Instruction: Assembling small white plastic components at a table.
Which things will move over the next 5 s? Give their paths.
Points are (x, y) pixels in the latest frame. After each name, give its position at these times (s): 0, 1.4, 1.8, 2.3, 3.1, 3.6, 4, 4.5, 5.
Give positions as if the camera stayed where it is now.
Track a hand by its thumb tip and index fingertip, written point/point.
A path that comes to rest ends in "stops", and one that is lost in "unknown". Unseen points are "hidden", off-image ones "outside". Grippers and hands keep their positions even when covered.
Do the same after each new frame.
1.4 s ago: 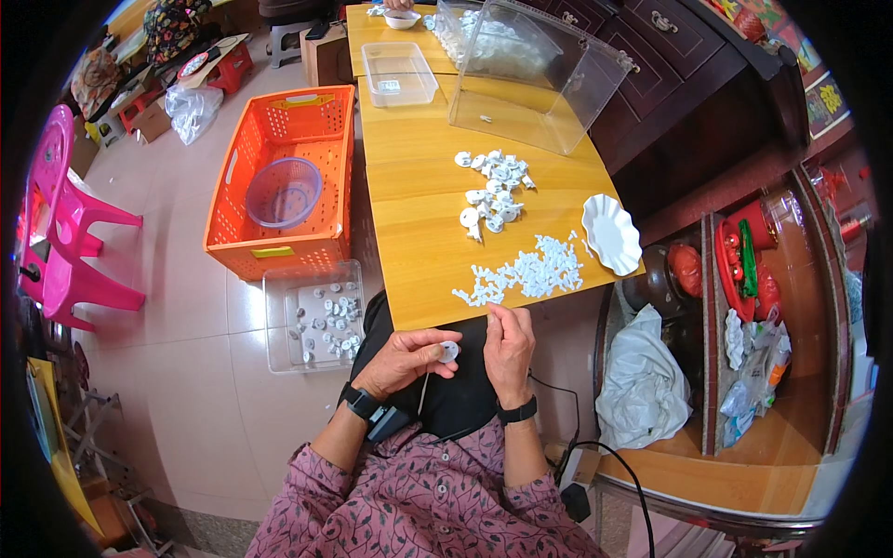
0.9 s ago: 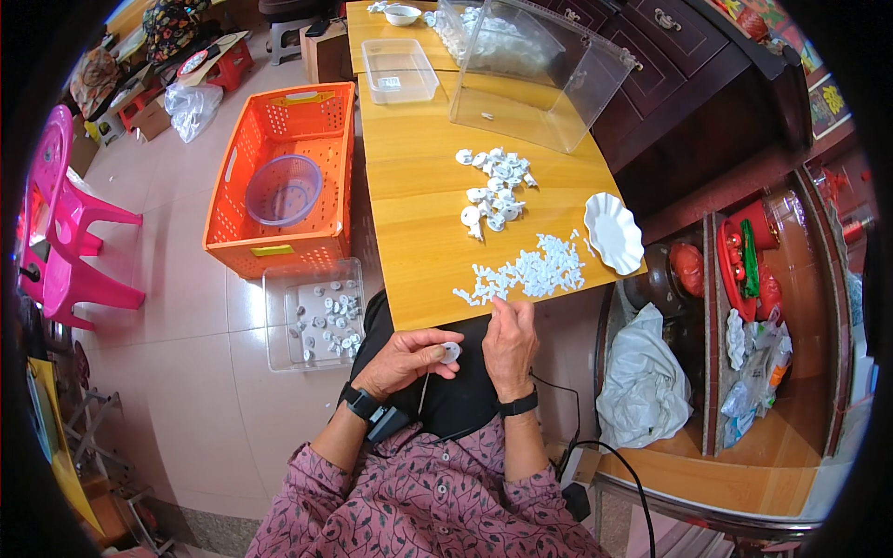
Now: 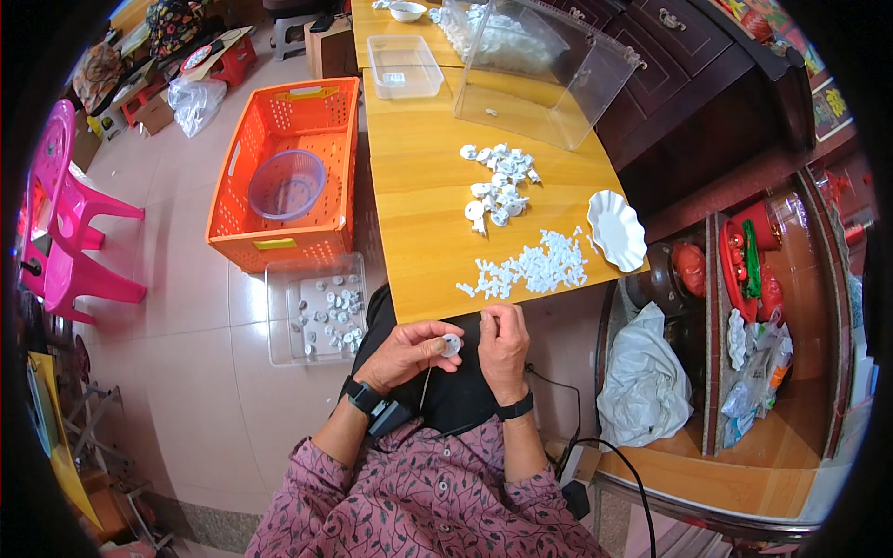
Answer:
round white plastic disc: (451, 345) (446, 342) (447, 342) (444, 343) (438, 344) (434, 340) (434, 341) (429, 338) hidden
left hand: (440, 341)/(459, 332) (434, 344)/(447, 324) (436, 348)/(448, 327) (437, 354)/(446, 328) (437, 360)/(443, 331) (433, 354)/(438, 326) (433, 356)/(438, 328) (427, 352)/(431, 325) (332, 299)/(335, 295)
right hand: (484, 315)/(489, 313) (463, 352)/(468, 335) (460, 350)/(466, 335) (459, 350)/(463, 338) (449, 352)/(452, 341) (445, 352)/(452, 350) (443, 352)/(449, 351) (437, 345)/(442, 346) (477, 318)/(476, 307)

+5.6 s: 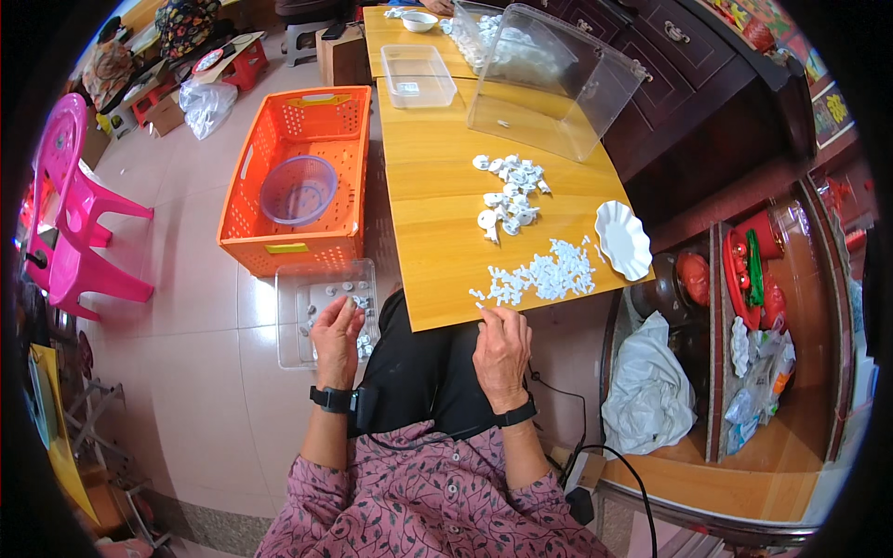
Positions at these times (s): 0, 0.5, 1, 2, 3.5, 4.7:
round white plastic disc: (491, 234) (491, 234) (491, 234) (443, 290) (456, 323) (460, 337)
small white plastic pin: (479, 304) (476, 315) (489, 266) (451, 294) hidden hidden
left hand: (347, 304)/(346, 298) (425, 316)/(424, 302) (443, 315)/(446, 304) (442, 305)/(436, 274) (454, 330)/(461, 303) (462, 353)/(465, 323)
right hand: (485, 326)/(486, 308) (484, 321)/(485, 318) (498, 266)/(503, 259) (459, 298)/(463, 296) (475, 328)/(475, 328) (475, 337)/(482, 337)

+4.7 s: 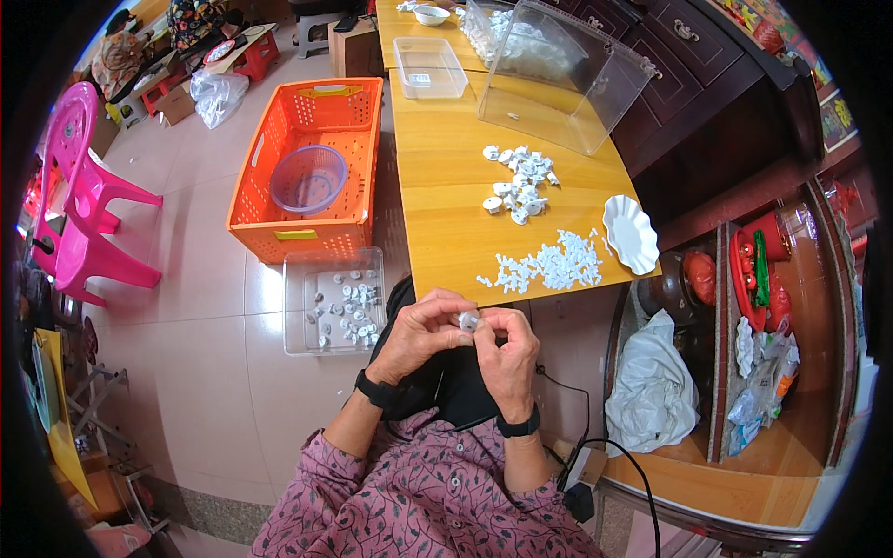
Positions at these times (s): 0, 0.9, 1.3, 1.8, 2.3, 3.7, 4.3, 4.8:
round white plastic disc: (467, 321) (463, 321) (462, 324) (461, 323) (456, 320) (442, 320) hidden hidden
left hand: (468, 339)/(473, 308) (463, 340)/(467, 308) (463, 340)/(469, 314) (462, 338)/(467, 310) (456, 336)/(461, 310) (438, 333)/(444, 312) (347, 288)/(345, 284) (377, 273)/(378, 266)
right hand: (482, 323)/(489, 323) (477, 328)/(488, 324) (475, 326)/(483, 322) (474, 324)/(478, 323) (471, 323)/(471, 322) (450, 324)/(456, 323) (488, 306)/(490, 301) (477, 301)/(474, 284)

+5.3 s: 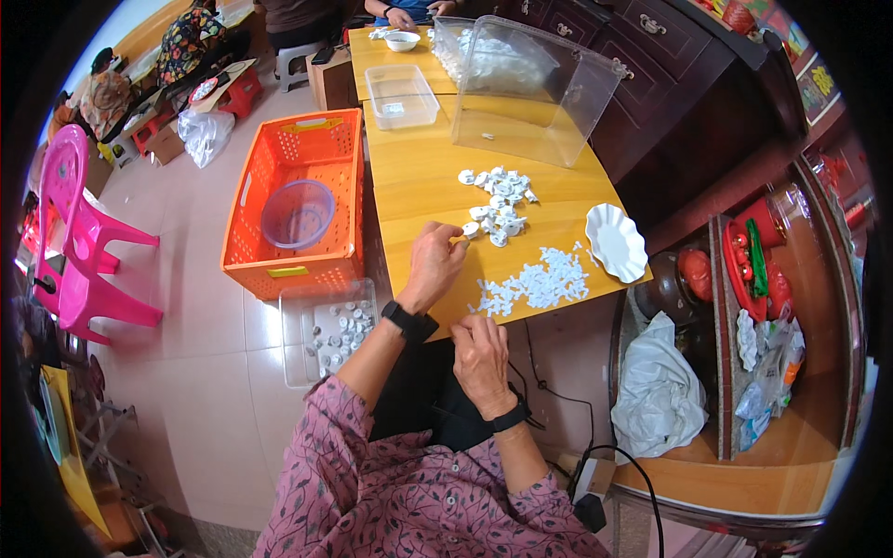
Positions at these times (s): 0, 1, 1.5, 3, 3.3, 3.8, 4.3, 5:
round white plastic disc: (470, 229) (452, 292) (449, 322) (443, 328) (447, 335) stops
small white plastic pin: hidden (482, 324) (480, 333) (463, 339) (459, 340) hidden hidden hidden
left hand: (461, 242)/(458, 233) (454, 299)/(457, 281) (449, 334)/(452, 315) (435, 332)/(444, 313) (434, 331)/(449, 318) (431, 332)/(446, 321) (437, 340)/(445, 323) (440, 348)/(443, 327)
right hand: (461, 338)/(457, 326) (485, 327)/(484, 319) (479, 336)/(478, 326) (470, 344)/(472, 338) (464, 343)/(464, 341) (461, 346)/(467, 344) (464, 348)/(470, 344) unknown

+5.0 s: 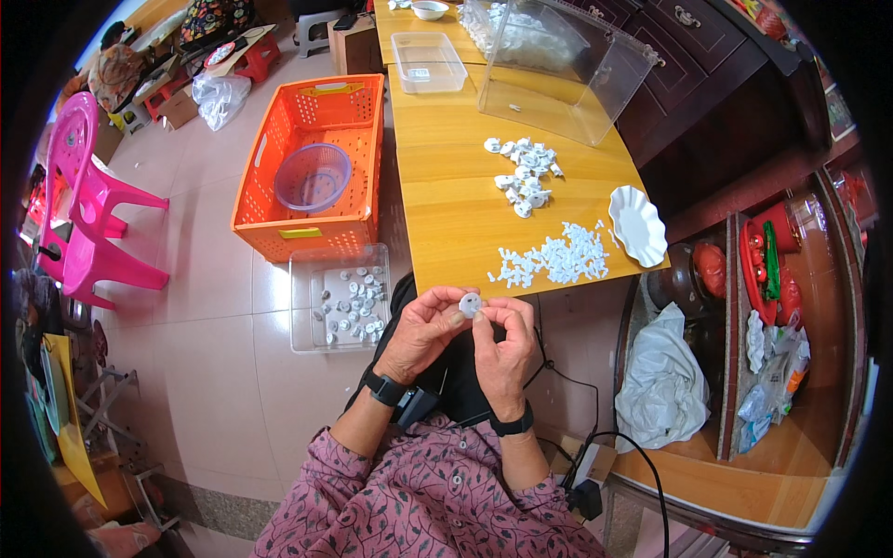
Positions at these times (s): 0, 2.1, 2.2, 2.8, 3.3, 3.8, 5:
round white plastic disc: (470, 304) (466, 305) (467, 305) (467, 306) (467, 307) (465, 309) (367, 284)
left hand: (458, 315)/(462, 294) (457, 315)/(460, 297) (457, 316)/(461, 298) (455, 313)/(461, 298) (454, 313)/(462, 300) (449, 307)/(459, 297) (357, 283)/(359, 280)

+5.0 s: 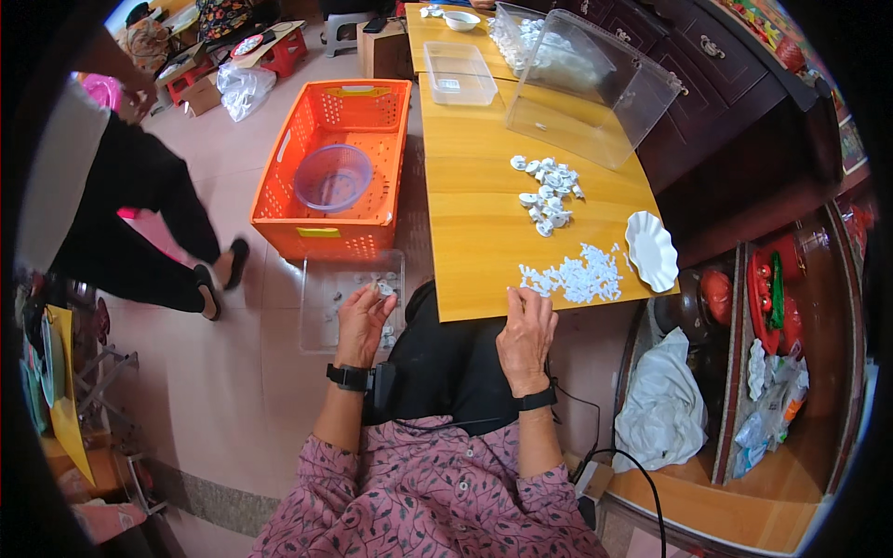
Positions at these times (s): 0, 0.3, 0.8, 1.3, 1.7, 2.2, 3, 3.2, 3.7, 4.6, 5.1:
bunch of white plastic discs: (547, 211) (547, 211) (547, 211) (547, 211) (547, 211) (547, 211) (533, 199) (529, 202) (481, 220) (481, 236) (481, 236)
left hand: (374, 287)/(376, 284) (369, 287)/(367, 283) (444, 298)/(442, 290) (494, 316)/(493, 312) (502, 310)/(498, 317) (513, 306)/(507, 316) (554, 232)/(558, 213) (539, 226)/(542, 220) (497, 240)/(500, 232) (474, 264)/(470, 253) (475, 285)/(469, 267)
right hand: (514, 313)/(514, 290) (510, 314)/(511, 293) (505, 317)/(507, 309) (499, 323)/(502, 321) (509, 322)/(509, 319) (517, 319)/(514, 318) (514, 335)/(513, 336) (517, 333)/(515, 335) (511, 332)/(510, 333) (505, 340)/(510, 340) (514, 340)/(520, 342)

